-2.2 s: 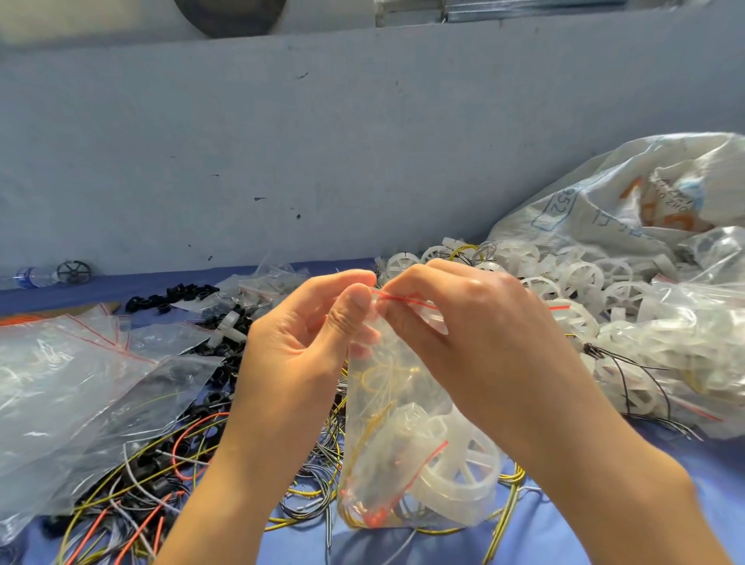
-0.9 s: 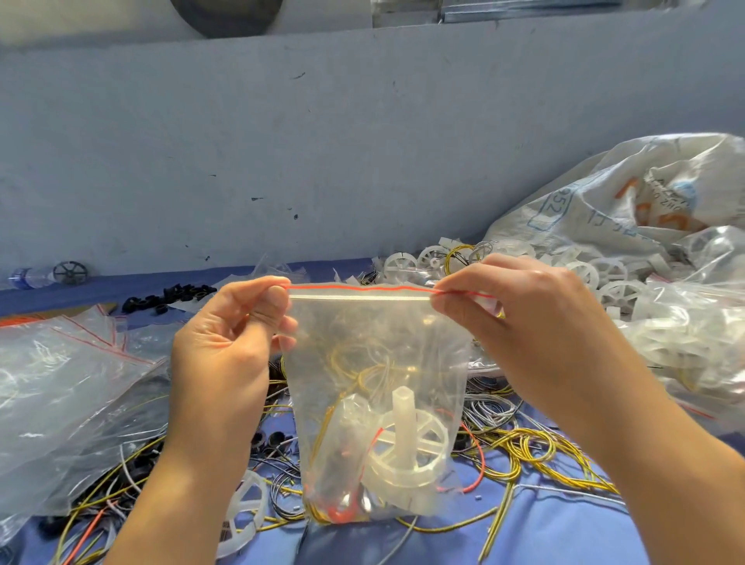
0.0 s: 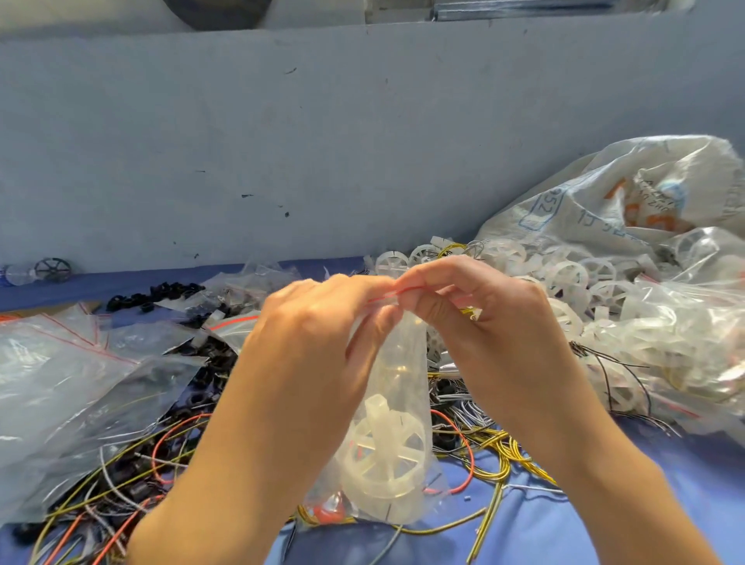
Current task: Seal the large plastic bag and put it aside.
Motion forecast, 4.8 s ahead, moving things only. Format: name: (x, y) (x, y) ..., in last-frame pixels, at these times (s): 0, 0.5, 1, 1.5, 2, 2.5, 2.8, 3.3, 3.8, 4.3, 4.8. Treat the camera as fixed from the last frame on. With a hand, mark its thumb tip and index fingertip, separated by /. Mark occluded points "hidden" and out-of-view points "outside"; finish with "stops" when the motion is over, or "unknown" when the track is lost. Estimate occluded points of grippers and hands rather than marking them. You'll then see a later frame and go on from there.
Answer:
clear zip bag with white wheel parts: (375, 414) (404, 400) (445, 382) (439, 365) (488, 378) outside outside outside outside hidden hidden
left hand: (398, 307)/(402, 290) (376, 284)/(377, 288) (335, 317)/(342, 319) (307, 297)/(311, 289) (316, 273)/(319, 278) (548, 199)/(557, 206) (639, 163)/(645, 177) outside (740, 283)/(740, 293) (341, 310)/(356, 318) outside
right hand: (406, 290)/(392, 289) (424, 260)/(411, 261) (502, 253)/(496, 248) (517, 246)/(503, 236) (565, 236)/(565, 229) outside outside outside outside (366, 339)/(353, 318) (183, 409)/(171, 388)

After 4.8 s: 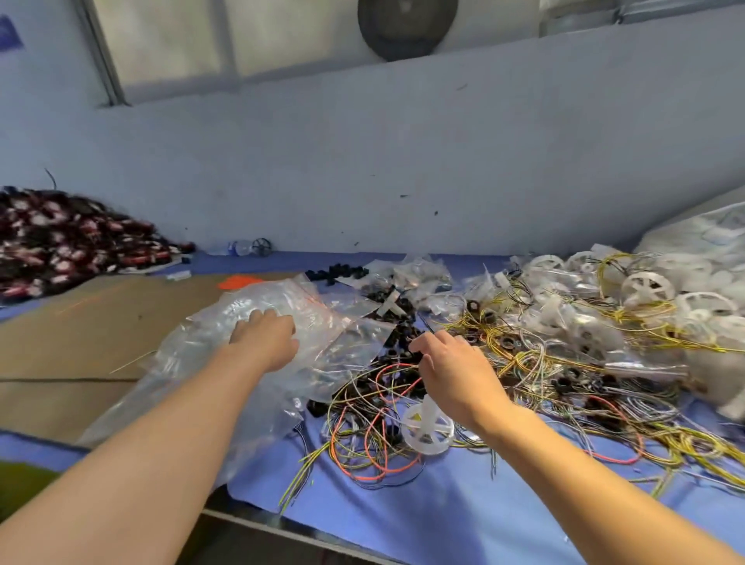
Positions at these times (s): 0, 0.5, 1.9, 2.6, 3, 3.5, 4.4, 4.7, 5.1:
clear zip bag with red seal strip: (279, 332) (274, 325) (583, 416) (627, 439) (639, 465) (646, 489) (646, 478) stops
coiled yellow cable: hidden hidden hidden hidden hidden (529, 349) (529, 349) (473, 333) (474, 334)
left hand: (294, 340)/(290, 331) (273, 337)/(277, 339) (654, 406)/(666, 436) (610, 434)/(598, 407) (620, 420)/(613, 414) (595, 436)/(588, 401) (539, 365)/(538, 352) (482, 335)/(481, 344) (498, 341)/(484, 333)
right hand: (425, 353)/(410, 339) (451, 353)/(438, 339) (648, 392)/(652, 408) (716, 400)/(715, 430) (724, 413)/(705, 420) (610, 440)/(597, 402) (601, 389)/(589, 363) (603, 383)/(591, 358) (610, 376)/(597, 352)

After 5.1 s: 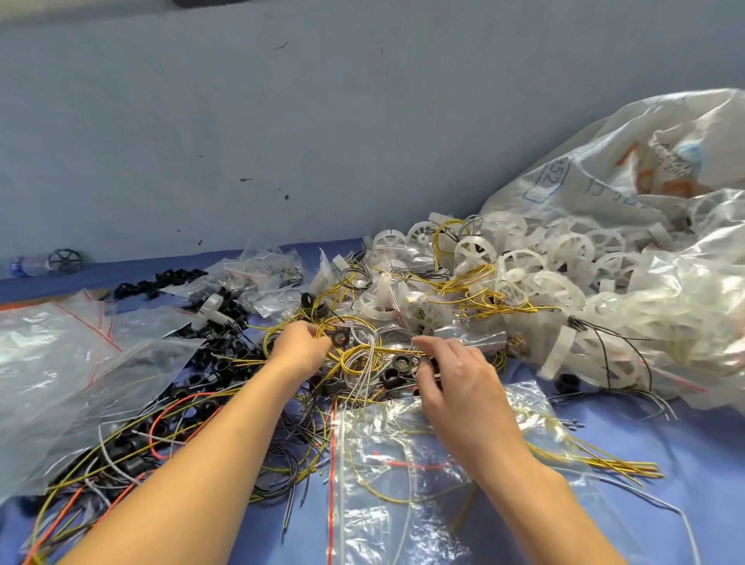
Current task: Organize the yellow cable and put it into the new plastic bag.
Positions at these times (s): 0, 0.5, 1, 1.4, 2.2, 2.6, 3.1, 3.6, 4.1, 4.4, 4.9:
coiled yellow cable: (297, 334) (310, 274) (357, 322) (376, 331) (363, 355) (378, 358) (376, 341) (344, 354) (365, 365) (366, 374) (355, 383)
left hand: (326, 338)/(316, 330) (280, 259)/(282, 261) (321, 337)/(330, 337) (341, 365)/(358, 343) (370, 387)/(372, 375) (368, 392)/(368, 388) (257, 333)/(267, 333) (274, 311)/(289, 311) (333, 375)/(344, 381) (340, 400)/(342, 403) (320, 405)/(321, 407)
right hand: (423, 362)/(413, 334) (423, 358)/(412, 331) (378, 329)/(362, 327) (382, 349)/(368, 349) (384, 381)/(374, 384) (404, 364)/(374, 379) (454, 335)/(433, 344) (373, 349)/(340, 365) (389, 337)/(359, 353) (387, 341)/(361, 358) (383, 344)/(360, 370)

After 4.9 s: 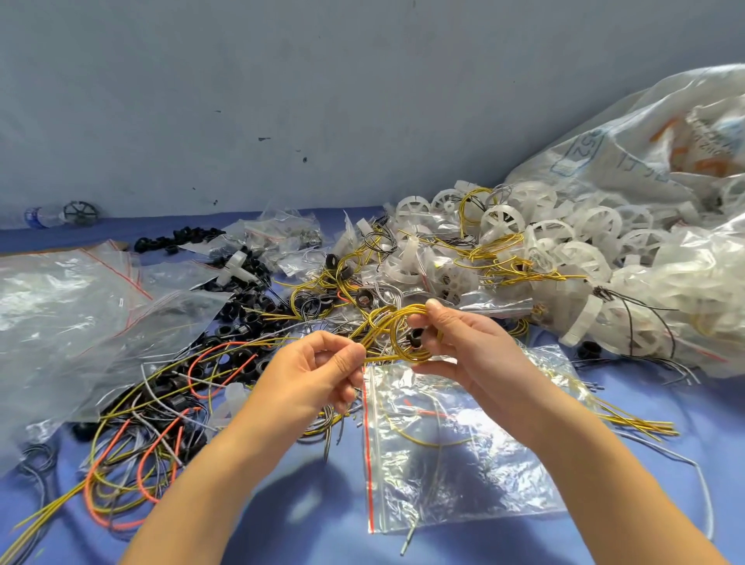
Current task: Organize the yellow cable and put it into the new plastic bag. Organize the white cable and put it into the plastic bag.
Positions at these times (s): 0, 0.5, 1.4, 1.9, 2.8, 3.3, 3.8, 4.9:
clear zip bag with red seal strip: (471, 445) (471, 445) (505, 437) (507, 439) (518, 434) (502, 433) (488, 433) (469, 442)
coiled yellow cable: (399, 333) (395, 347) (314, 376) (354, 442) hidden hidden (556, 467) (556, 467)
coiled white cable: hidden hidden hidden hidden hidden (395, 319) (395, 319) (407, 235)
left hand: (363, 353)/(360, 356) (346, 364)/(343, 367) (293, 380)/(291, 388) (339, 436)/(331, 442) unknown
right hand: (424, 299)/(401, 323) (424, 304)/(404, 306) (381, 416)/(364, 424) (402, 383)/(388, 388) (399, 386)/(381, 388) (465, 336)/(440, 325) (467, 353)/(444, 341) (550, 289)/(533, 266)

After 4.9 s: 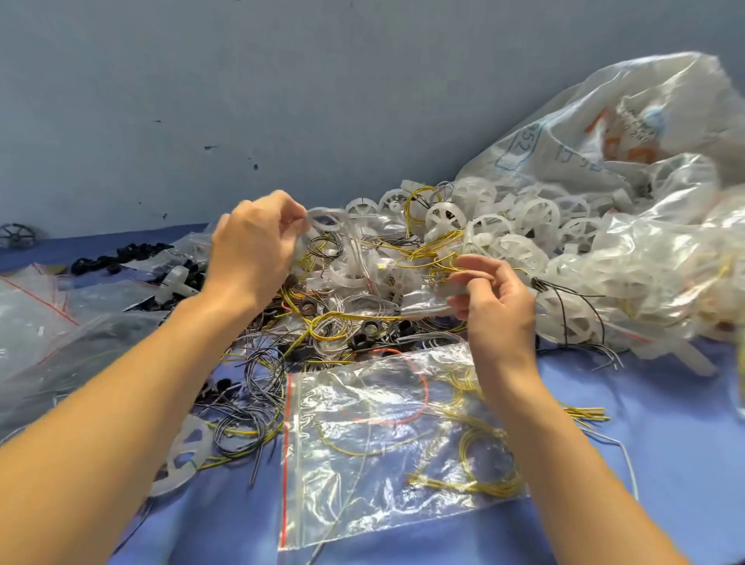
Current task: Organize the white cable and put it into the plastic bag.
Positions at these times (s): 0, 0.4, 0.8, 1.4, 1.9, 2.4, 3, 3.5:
clear zip bag with red seal strip: (402, 445) (402, 445) (402, 445) (402, 445) (402, 445) (402, 445) (402, 445) (420, 434)
coiled white cable: (335, 239) (359, 339) (365, 378) (343, 364) (346, 388) (354, 347) (278, 344) (269, 407)
left hand: (304, 214)/(301, 214) (316, 298)/(329, 287) (322, 319)/(322, 316) (272, 310)/(273, 306) (354, 362)/(351, 308) (337, 370)/(343, 366) (252, 370)/(255, 394) (233, 430)/(221, 466)
right hand: (476, 284)/(457, 262) (351, 275)/(327, 269) (327, 322)/(324, 320) (323, 330)/(320, 329) (339, 335)/(334, 324) (357, 321)/(349, 310) (339, 355)/(307, 351) (316, 410)/(299, 416)

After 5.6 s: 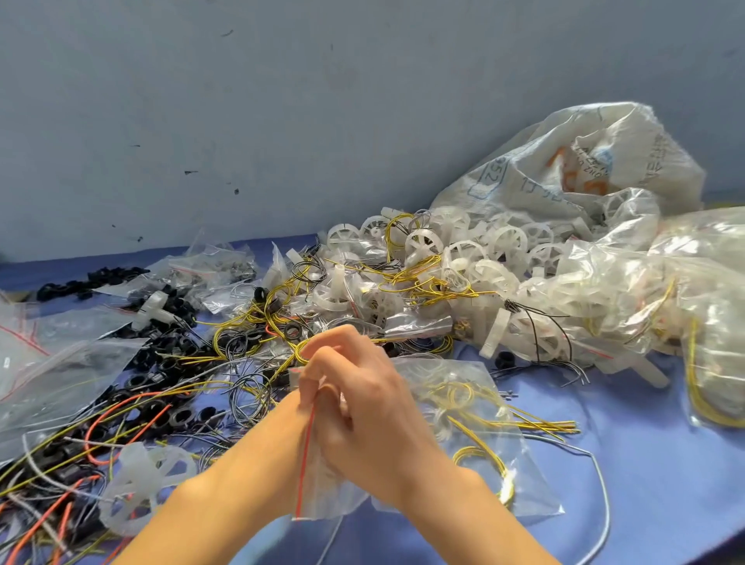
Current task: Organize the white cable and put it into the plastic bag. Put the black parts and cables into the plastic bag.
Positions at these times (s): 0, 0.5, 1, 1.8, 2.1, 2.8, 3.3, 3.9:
clear zip bag with red seal strip: (436, 443) (442, 457) (401, 478) (393, 469) stops
right hand: (326, 391)/(304, 389) (303, 417)/(281, 417) (354, 377)/(327, 366) (307, 389)/(288, 379) (326, 385)/(304, 379) (385, 346)/(364, 342) (414, 327)/(389, 321) (347, 335)/(333, 332)

